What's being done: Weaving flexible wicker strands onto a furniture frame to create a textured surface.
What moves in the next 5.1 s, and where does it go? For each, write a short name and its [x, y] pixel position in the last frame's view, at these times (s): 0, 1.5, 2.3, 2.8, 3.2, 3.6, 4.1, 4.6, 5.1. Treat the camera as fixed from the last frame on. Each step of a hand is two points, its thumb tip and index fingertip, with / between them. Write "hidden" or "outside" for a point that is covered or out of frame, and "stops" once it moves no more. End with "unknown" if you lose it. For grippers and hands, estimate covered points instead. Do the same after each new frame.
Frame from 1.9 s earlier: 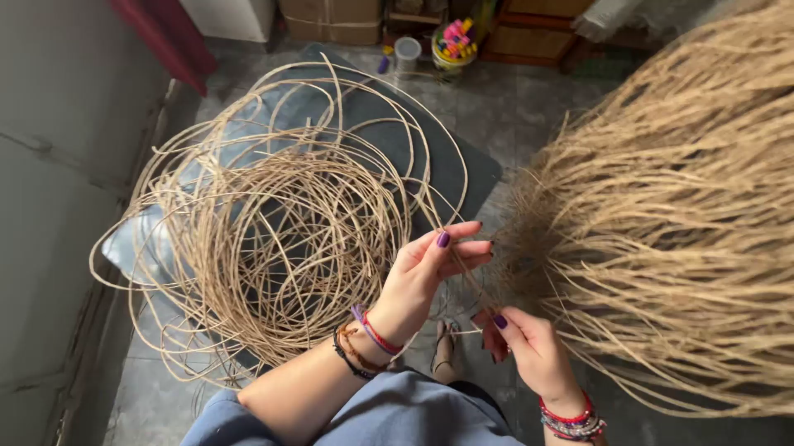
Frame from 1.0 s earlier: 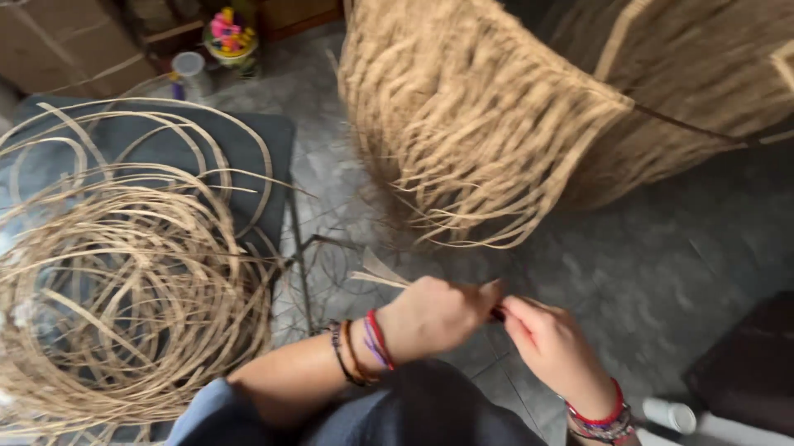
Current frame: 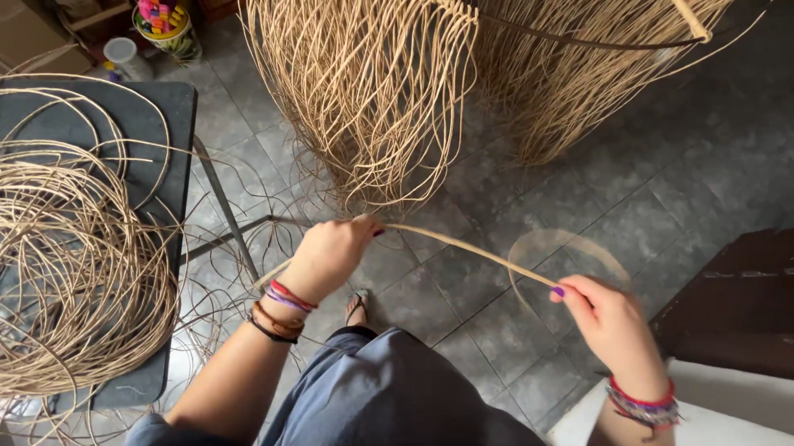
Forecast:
long tan wicker strand: [471, 249] [513, 126] [524, 102] [519, 9] [553, 67] [564, 53] [557, 50] [535, 64] [528, 44]
left hand: [379, 231]/[367, 232] [434, 108]/[436, 108] [449, 131]/[447, 114] [529, 91]/[531, 42] [554, 120]/[552, 127] [573, 37]/[569, 48] [543, 27]/[540, 53] [497, 98]/[485, 99] [542, 102]/[527, 101]
right hand: [566, 292]/[556, 294] [589, 152]/[579, 158] [606, 93]/[589, 83] [561, 9]/[556, 9] [569, 92]/[554, 79] [558, 115]/[548, 108] [566, 90]/[553, 99] [545, 88]/[539, 92] [540, 77]/[532, 84]

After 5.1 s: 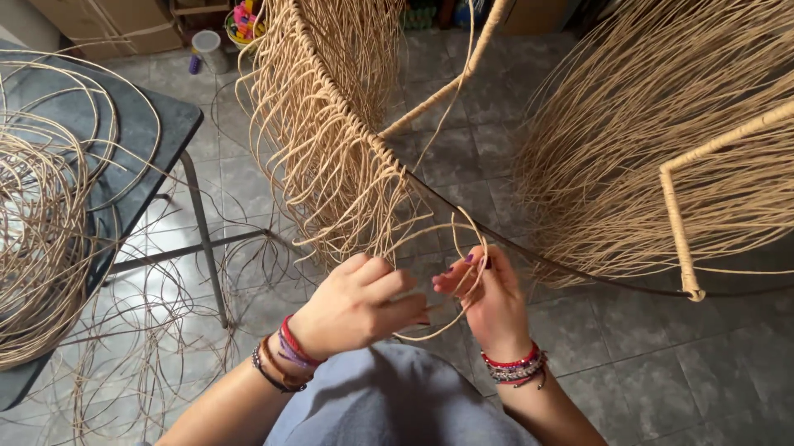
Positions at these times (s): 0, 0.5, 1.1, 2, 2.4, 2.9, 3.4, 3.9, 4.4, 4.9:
long tan wicker strand: [464, 228] [450, 231] [454, 250] [438, 234] [438, 230] [423, 217] [406, 212] [387, 211] [384, 187] [392, 172]
left hand: [428, 316]/[419, 303] [411, 268]/[411, 227] [438, 227]/[445, 219] [345, 199]/[345, 187] [340, 210]/[337, 185] [331, 207]/[337, 213] [356, 185]/[384, 163] [366, 165]/[384, 169] [362, 76]/[368, 124] [376, 62]/[385, 100]
right hand: [484, 258]/[472, 262] [469, 256]/[458, 259] [452, 272]/[440, 268] [441, 273]/[430, 265] [436, 275]/[421, 267] [414, 254]/[400, 250] [393, 235]/[379, 228] [385, 222]/[392, 203] [381, 231]/[367, 235] [392, 233]/[379, 233]

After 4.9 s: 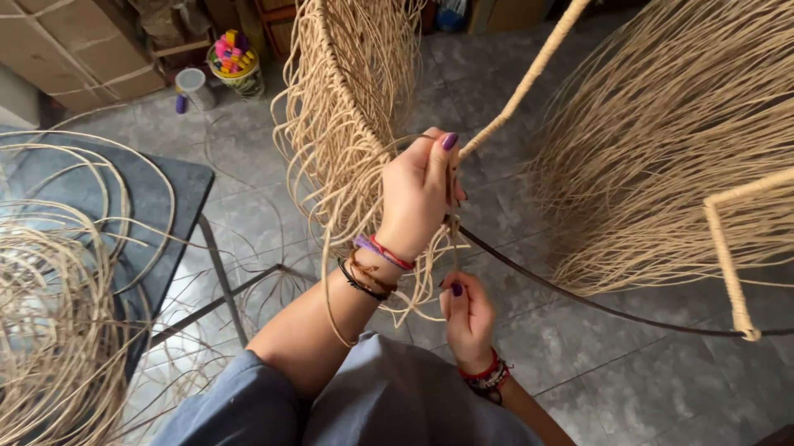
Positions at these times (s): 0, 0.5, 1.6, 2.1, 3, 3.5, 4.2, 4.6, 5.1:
long tan wicker strand: [453, 228] [449, 250] [377, 251] [413, 331] hidden hidden hidden hidden hidden
long tan wicker strand: hidden hidden hidden hidden hidden [139, 255] [102, 239] [138, 237] [114, 226]
round metal frame with wicker fringe: [357, 149] [357, 149] [337, 173] [377, 160] [283, 115] stops
left hand: [447, 135]/[456, 171] [386, 278]/[409, 303] [309, 205]/[325, 237] [432, 260]/[455, 238] [305, 323]/[300, 290] [139, 316]/[126, 283] [157, 272]/[183, 266] [34, 220]/[38, 221] outside/[3, 212]
right hand: [460, 287]/[442, 287] [443, 296]/[428, 297] [437, 253]/[444, 248] [472, 227]/[473, 213] [324, 340]/[298, 319] [180, 294]/[157, 266] [121, 238]/[147, 265] [186, 230]/[190, 241] [192, 237]/[192, 247]

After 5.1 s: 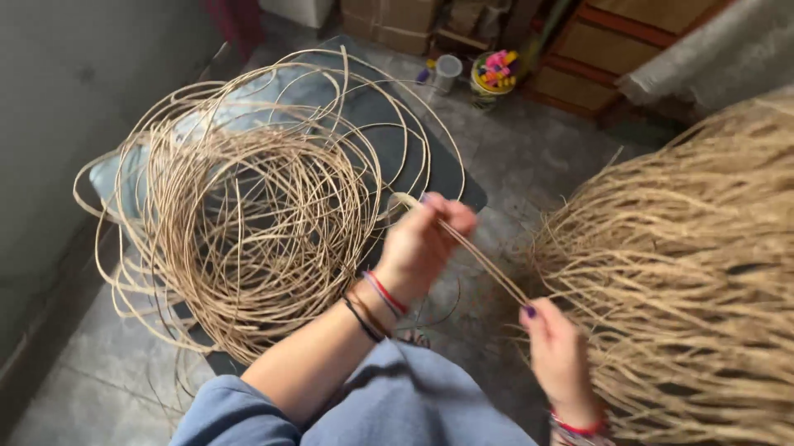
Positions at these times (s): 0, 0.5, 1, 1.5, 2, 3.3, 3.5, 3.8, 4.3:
long tan wicker strand: [484, 263] [501, 303] [540, 350] outside outside outside outside outside outside
left hand: [434, 202]/[443, 212] [460, 211]/[471, 227] [533, 285]/[556, 306] [611, 441]/outside outside outside outside outside outside
right hand: [533, 315]/[521, 319] [524, 359]/[511, 366] [544, 404]/[520, 407] outside outside outside outside outside outside

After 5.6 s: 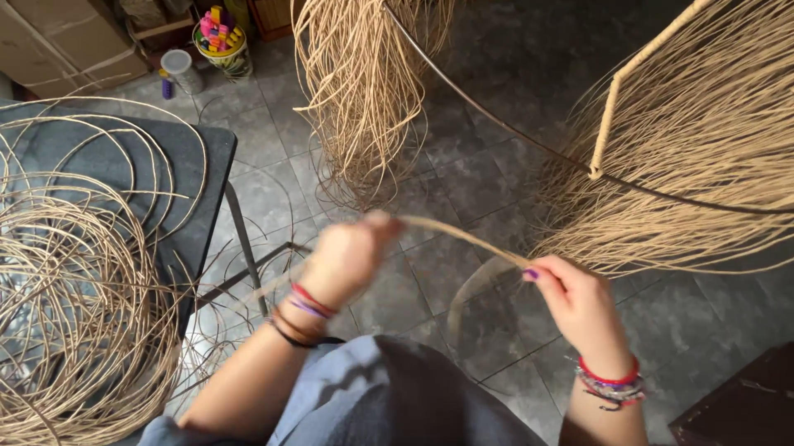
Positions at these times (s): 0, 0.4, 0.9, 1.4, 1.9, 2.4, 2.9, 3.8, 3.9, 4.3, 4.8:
long tan wicker strand: [465, 238] [450, 233] [422, 181] [410, 129] [429, 138] [422, 149] [422, 143] [484, 134] [481, 147] [500, 144] [491, 140]
left hand: [384, 238]/[387, 240] [440, 262]/[450, 191] [400, 194]/[415, 140] [356, 95]/[350, 92] [391, 127]/[394, 103] [392, 128]/[403, 130] [383, 116]/[390, 123] [446, 164]/[445, 179] [446, 204]/[439, 210] [494, 121]/[489, 117] [462, 160]/[469, 153]
right hand: [535, 275]/[524, 276] [462, 237]/[465, 247] [442, 195]/[439, 199] [467, 175]/[459, 186] [466, 180]/[458, 196] [445, 176]/[442, 179] [457, 173]/[454, 178] [474, 168]/[479, 145] [476, 177]/[467, 165] [495, 168]/[505, 156] [476, 170]/[472, 176]

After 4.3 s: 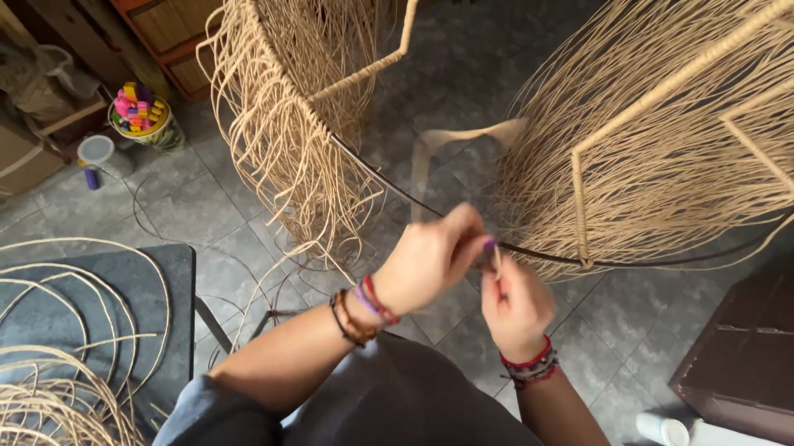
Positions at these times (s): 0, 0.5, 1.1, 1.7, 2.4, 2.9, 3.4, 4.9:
long tan wicker strand: [494, 254] [482, 248] [478, 260] [480, 257] [483, 266] [484, 257] [486, 254] [464, 232]
left hand: [487, 243]/[479, 237] [461, 283]/[467, 274] [468, 242]/[469, 234] [320, 209]/[314, 204] [401, 244]/[425, 227] [408, 237]/[417, 234] [407, 235]/[421, 228] [464, 165]/[462, 179]
right hand: [491, 269]/[498, 257] [472, 275]/[469, 280] [469, 278]/[462, 283] [473, 283]/[467, 290] [474, 289]/[468, 294] [477, 286]/[468, 290] [480, 291]/[468, 297] [468, 280]/[456, 275]

